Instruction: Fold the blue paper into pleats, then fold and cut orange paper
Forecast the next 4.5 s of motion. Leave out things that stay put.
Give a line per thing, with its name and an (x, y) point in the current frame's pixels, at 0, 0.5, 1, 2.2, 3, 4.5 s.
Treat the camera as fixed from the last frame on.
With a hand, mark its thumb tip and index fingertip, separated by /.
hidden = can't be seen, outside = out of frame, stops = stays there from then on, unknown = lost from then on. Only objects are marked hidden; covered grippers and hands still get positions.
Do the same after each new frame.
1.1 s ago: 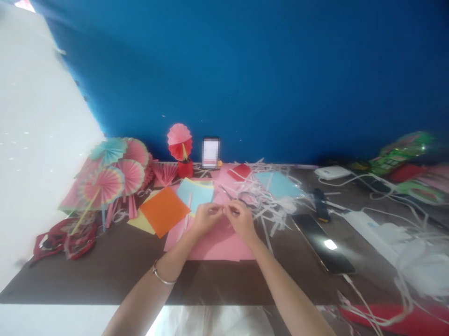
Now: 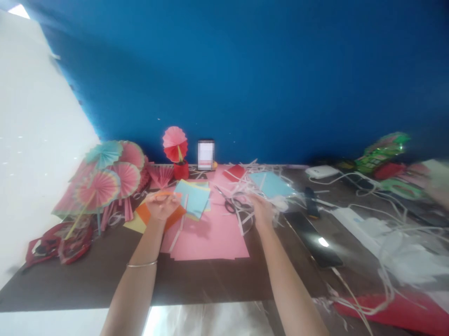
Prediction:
light blue paper with yellow edges: (192, 198) (192, 198) (192, 198) (190, 199) (216, 213) (213, 220)
narrow orange paper strip: (166, 197) (179, 203) (214, 214) (230, 214) (222, 199) (205, 198)
left hand: (152, 188)/(161, 203) (171, 191)/(173, 206) (209, 208)/(210, 215) (179, 190)/(178, 189) unknown
right hand: (249, 196)/(246, 196) (265, 192)/(255, 194) (221, 213)/(221, 203) (228, 204)/(228, 200) (221, 200)/(226, 205) (202, 199)/(206, 202)

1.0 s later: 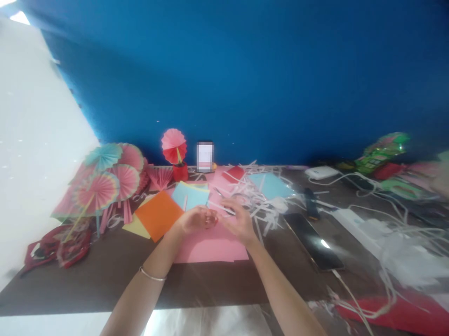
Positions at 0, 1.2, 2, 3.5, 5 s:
light blue paper with yellow edges: (189, 197) (189, 201) (214, 216) (212, 223) (211, 221)
narrow orange paper strip: (213, 216) (228, 216) (220, 201) (204, 200) (204, 198)
left hand: (208, 210)/(208, 217) (179, 191)/(177, 191) unknown
right hand: (220, 215)/(220, 205) (227, 206)/(226, 202) (220, 202)/(224, 207) (201, 201)/(205, 204) (202, 200)/(207, 200)

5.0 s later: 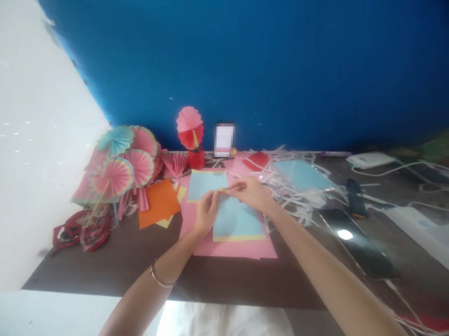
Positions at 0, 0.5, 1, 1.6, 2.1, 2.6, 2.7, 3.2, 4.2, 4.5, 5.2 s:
light blue paper with yellow edges: (239, 218) (236, 218) (233, 214) (232, 217) (231, 217) (235, 221) (236, 220) (233, 220) (231, 221) (234, 223) (233, 226)
narrow orange paper strip: (226, 189) (225, 191) (223, 190) (224, 190) (224, 190) (227, 193) (227, 192) (226, 194) (224, 193) (227, 193) (225, 198)
left hand: (218, 193)/(222, 198) (219, 193)/(223, 196) (217, 189)/(219, 191) (216, 189)/(218, 190) (215, 188)/(217, 188) (223, 193)/(221, 191) (222, 192)/(221, 191) (221, 192)/(222, 188) (219, 191)/(220, 185) (219, 193)/(222, 184) (209, 191)/(210, 179)
right hand: (225, 191)/(230, 192) (223, 192)/(233, 193) (229, 194)/(233, 195) (230, 192)/(234, 196) (228, 192)/(232, 195) (231, 194)/(233, 196) (234, 194)/(234, 195) (230, 193)/(236, 198) (233, 192)/(237, 193) (240, 192)/(243, 192) (235, 197)/(239, 198)

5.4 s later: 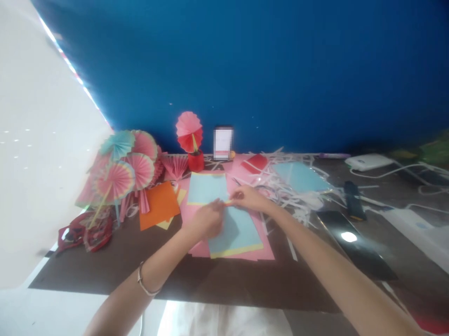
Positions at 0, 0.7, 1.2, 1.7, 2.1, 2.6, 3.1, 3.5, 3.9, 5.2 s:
light blue paper with yellow edges: (235, 231) (242, 223) (233, 213) (231, 209) (229, 209) (227, 210) (227, 210) (228, 210) (230, 213) (222, 222)
narrow orange paper strip: (227, 203) (220, 207) (217, 206) (219, 213) (216, 212) (216, 213) (216, 213) (217, 214) (217, 216) (208, 201)
left hand: (219, 218)/(225, 209) (237, 244)/(229, 233) (229, 234)/(225, 228) (219, 239)/(226, 217) (219, 243)/(225, 217) (218, 239)/(226, 216) (217, 237)/(227, 216) (217, 237)/(227, 216) (216, 238)/(226, 218) (222, 266)/(223, 225)
right hand: (229, 203)/(232, 203) (227, 199)/(223, 197) (223, 199)/(225, 201) (223, 200)/(225, 202) (220, 197)/(220, 199) (220, 198)/(220, 201) (220, 199)/(220, 201) (217, 195)/(221, 191) (216, 194)/(221, 189) (184, 191)/(179, 190)

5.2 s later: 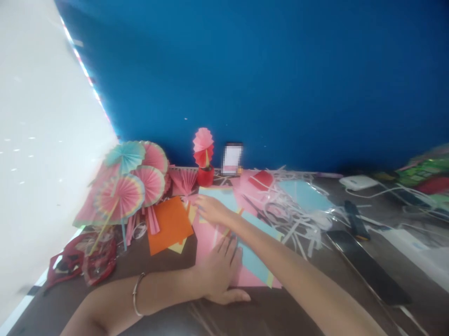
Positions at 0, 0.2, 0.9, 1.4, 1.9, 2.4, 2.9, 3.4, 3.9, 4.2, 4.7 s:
narrow orange paper strip: (233, 224) (232, 225) (240, 221) (244, 220) stops
narrow orange paper strip: hidden (187, 200) (246, 199) (240, 225) (235, 232) (234, 234) (234, 233) (233, 234) (232, 235) (234, 235) (246, 251)
left hand: (250, 299)/(242, 248) (251, 299)/(244, 246) (233, 245)/(238, 240) (236, 236)/(235, 242) (234, 232)/(234, 239) (232, 233)/(235, 243) (232, 232)/(231, 238) (234, 235)/(233, 241) (230, 239)/(234, 242) (230, 240)/(235, 242) (241, 270)/(243, 272)
right hand: (198, 209)/(191, 207) (192, 204)/(188, 203) (260, 190)/(265, 184) (245, 232)/(237, 232) (242, 232)/(237, 232) (241, 237)/(234, 236) (244, 240)/(237, 240) (240, 239)/(237, 238) (238, 237)/(231, 235) (240, 233)/(236, 234) (264, 201)/(261, 204)

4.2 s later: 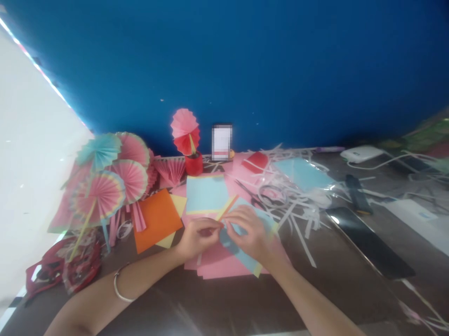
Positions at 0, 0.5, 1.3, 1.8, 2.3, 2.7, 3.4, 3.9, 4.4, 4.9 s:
light blue paper with yellow edges: (246, 247) (246, 247) (246, 247) (246, 247) (253, 236) (272, 247) (300, 259) (292, 274) (323, 309) (303, 283)
narrow orange paper strip: (227, 208) (227, 208) (227, 208) (227, 208) (228, 216) (237, 224) (258, 216) (251, 231) (258, 235) (257, 230)
narrow orange paper strip: (223, 225) (234, 242) (228, 253) (281, 296) (324, 196) (274, 162) (285, 163) (278, 168) hidden hidden
left hand: (219, 230)/(225, 231) (228, 263)/(231, 264) (229, 265)/(231, 269) (232, 241)/(236, 237) (231, 221)/(230, 199) (242, 207)/(236, 207) (246, 225)/(241, 220) (250, 232)/(241, 224) (253, 234)/(242, 234) (229, 237)/(227, 241)
right hand: (229, 222)/(224, 224) (256, 185)/(253, 188) (256, 236)/(245, 217) (281, 249)/(278, 261) (309, 230)/(310, 192) (255, 201)/(283, 163) (274, 189)/(280, 159) (269, 198)/(276, 165) (260, 223)/(255, 175) (274, 206)/(259, 175)

